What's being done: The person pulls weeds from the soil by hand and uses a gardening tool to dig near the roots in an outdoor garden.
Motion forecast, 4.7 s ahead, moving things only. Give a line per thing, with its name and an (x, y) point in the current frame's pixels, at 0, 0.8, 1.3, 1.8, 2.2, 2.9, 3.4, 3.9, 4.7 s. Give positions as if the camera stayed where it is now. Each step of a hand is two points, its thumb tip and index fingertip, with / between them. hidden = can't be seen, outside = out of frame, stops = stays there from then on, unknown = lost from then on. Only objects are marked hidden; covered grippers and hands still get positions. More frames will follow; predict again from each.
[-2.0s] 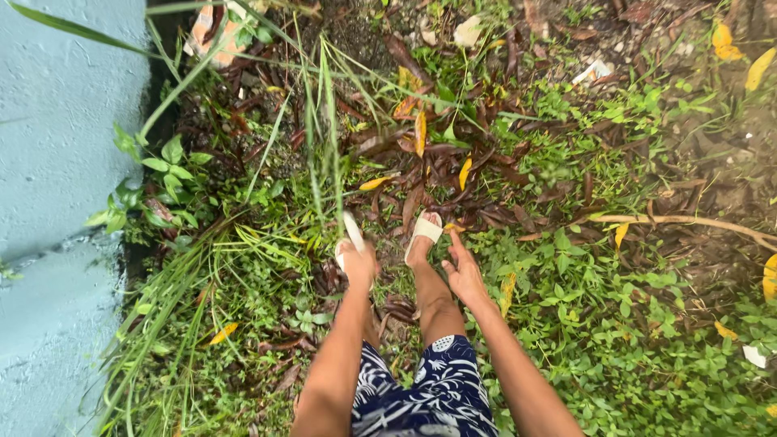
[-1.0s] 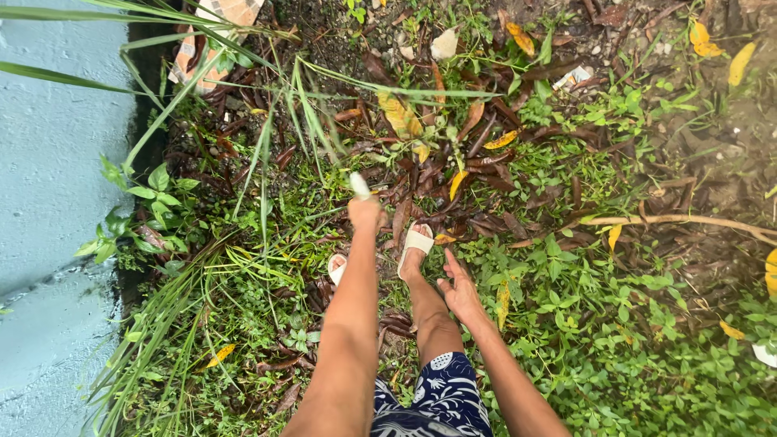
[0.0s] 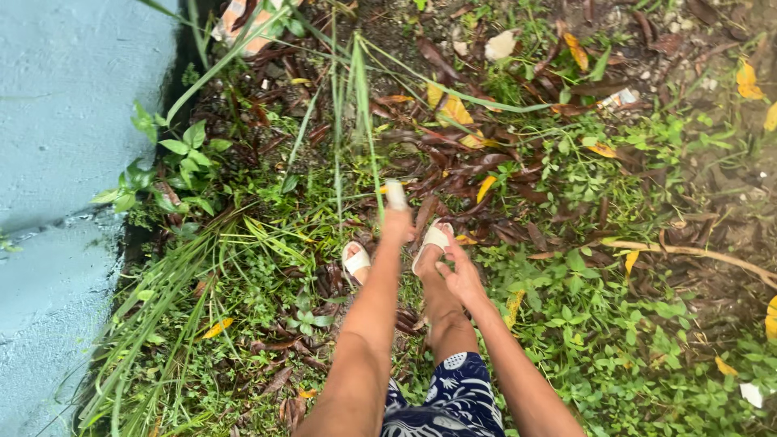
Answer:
digging blade with white pipe handle: (396, 198) (264, 248) (368, 262) (296, 251) (293, 267) (245, 183) (259, 190) (253, 198) (259, 190)
left hand: (410, 207)/(405, 209) (279, 261)/(271, 259) (368, 289)/(366, 268) (308, 259)/(319, 263) (286, 245)/(298, 254) (263, 164)/(251, 161) (263, 163)/(262, 166) (264, 182)/(265, 176) (257, 176)/(254, 177)
right hand: (440, 267)/(448, 231) (357, 301)/(354, 267) (346, 303)/(338, 270) (322, 296)/(293, 267) (290, 264)/(257, 236) (226, 186)/(220, 177) (242, 194)/(233, 185) (235, 206)/(226, 198) (242, 192)/(238, 183)

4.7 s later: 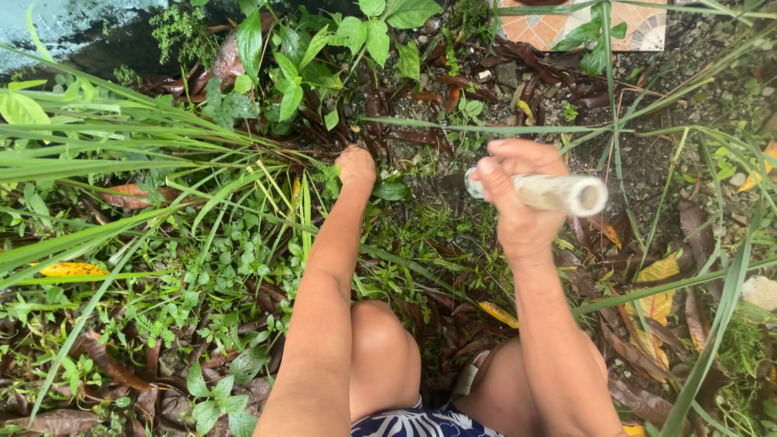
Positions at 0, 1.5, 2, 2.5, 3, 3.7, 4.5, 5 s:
digging blade with white pipe handle: (522, 189) (507, 188) (514, 188) (538, 193) (497, 184) (492, 182) (421, 191) (391, 190)
left hand: (362, 157)/(354, 155) (362, 163)/(362, 163) (404, 209)/(406, 207) (361, 199)/(356, 187) (369, 222)/(370, 226) (329, 254)/(335, 251) (176, 273)/(175, 272) (291, 186)/(291, 175)
right hand: (486, 166)/(503, 149) (460, 170)/(472, 154) (467, 169)/(479, 155) (508, 170)/(528, 161) (463, 163)/(474, 152) (457, 161)/(466, 153) (385, 177)/(399, 165) (355, 180)/(361, 171)

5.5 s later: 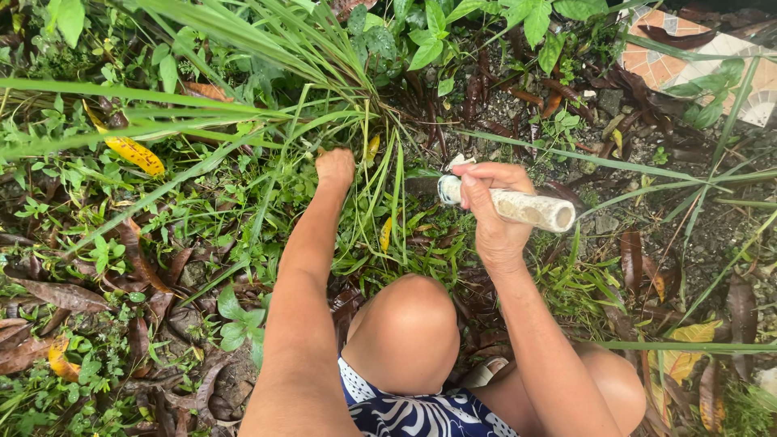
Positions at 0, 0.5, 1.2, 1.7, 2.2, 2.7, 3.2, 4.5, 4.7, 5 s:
digging blade with white pipe handle: (495, 202) (486, 203) (499, 207) (462, 214) (507, 240) (561, 237) (534, 222) (543, 228) (547, 228) (548, 223)
left hand: (344, 161)/(343, 164) (326, 168)/(329, 161) (321, 144)/(315, 136) (267, 247)/(268, 242) (239, 276)/(238, 273) (334, 172)/(336, 161) (341, 178)/(336, 181) (398, 154)/(379, 148) (385, 162)/(382, 163) (386, 165)/(382, 165)
right hand: (468, 181)/(479, 173) (455, 184)/(462, 179) (468, 190)/(477, 181) (428, 196)/(434, 190) (486, 208)/(516, 203) (546, 205)/(577, 205) (504, 194)/(524, 192) (514, 199)/(526, 192) (516, 199)/(530, 193) (518, 196)/(533, 189)

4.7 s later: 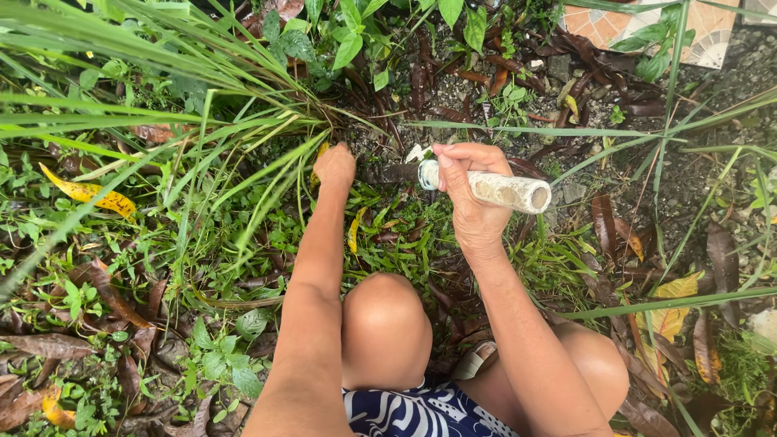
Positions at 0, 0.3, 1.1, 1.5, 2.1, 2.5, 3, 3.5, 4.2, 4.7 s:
digging blade with white pipe handle: (478, 185) (480, 179) (477, 178) (475, 172) (446, 188) (445, 192) (434, 193) (441, 192) (434, 191) (441, 199)
left hand: (343, 150)/(342, 151) (343, 152)/(341, 154) (335, 138)/(336, 136) (258, 206)/(262, 204) (325, 179)/(321, 174) (288, 128)/(289, 121) (319, 144)/(318, 144) (296, 129)/(301, 128) (285, 165)/(289, 170) (164, 346)/(159, 360)
right hand: (443, 161)/(455, 151) (445, 157)/(459, 147) (446, 154)/(458, 145) (442, 150)/(458, 139) (414, 166)/(424, 159) (411, 170)/(421, 161) (402, 176)/(410, 168) (410, 172)/(418, 163) (401, 172)/(409, 165) (408, 171)/(432, 164)

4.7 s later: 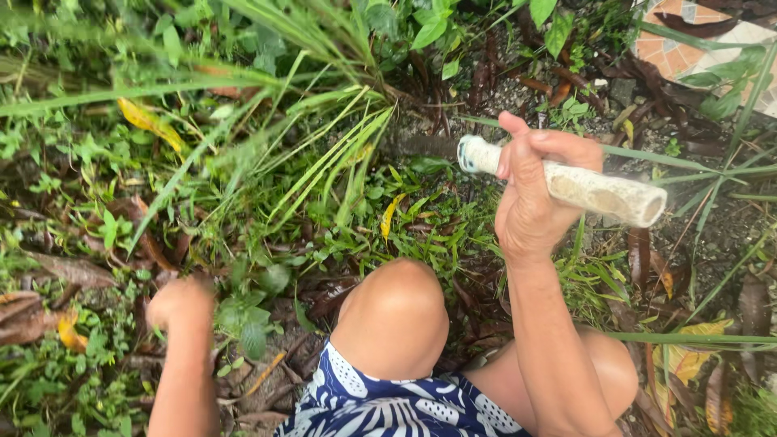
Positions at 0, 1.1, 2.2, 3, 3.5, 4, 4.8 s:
digging blade with white pipe handle: (544, 177) (603, 194) (566, 181) (569, 185) (505, 183) (514, 175) (465, 174)
left hand: (197, 280)/(187, 292) (301, 255)/(308, 254) (414, 123)/(413, 121) (320, 218)/(318, 220) (345, 218)/(351, 212) (310, 175)/(315, 175) (310, 187)/(308, 189)
right hand: (520, 145)/(544, 143) (580, 159)/(609, 157) (545, 154)/(553, 151) (549, 155)/(560, 155) (477, 157)/(490, 153) (490, 151)/(509, 146) (439, 155)/(448, 150)

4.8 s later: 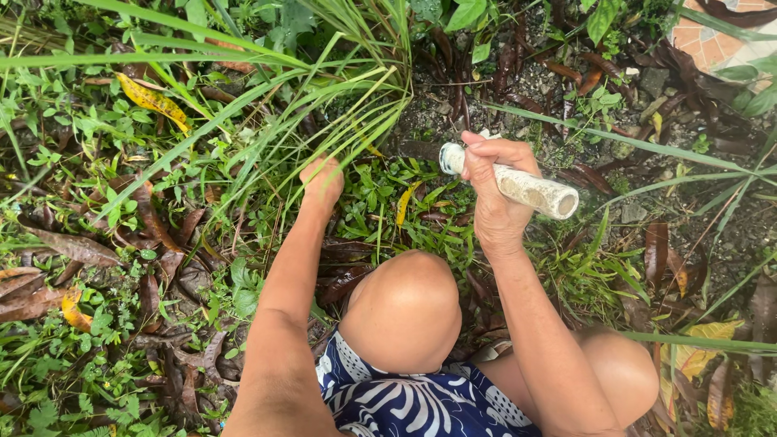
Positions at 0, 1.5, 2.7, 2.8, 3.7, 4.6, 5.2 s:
digging blade with white pipe handle: (498, 177) (687, 230) (764, 298) (751, 290) (740, 292) (754, 297) (732, 291)
left hand: (332, 173)/(330, 174) (446, 165)/(456, 157) (475, 196)/(482, 190) (473, 200)/(475, 197) (534, 254)/(519, 235) (494, 245)/(491, 252) (447, 222)/(448, 212)
right hand: (472, 155)/(482, 150) (668, 189)/(704, 190) (762, 249)/outside (744, 244)/(776, 257) (725, 248)/(751, 257) (738, 253)/(770, 263) (715, 249)/(743, 258)

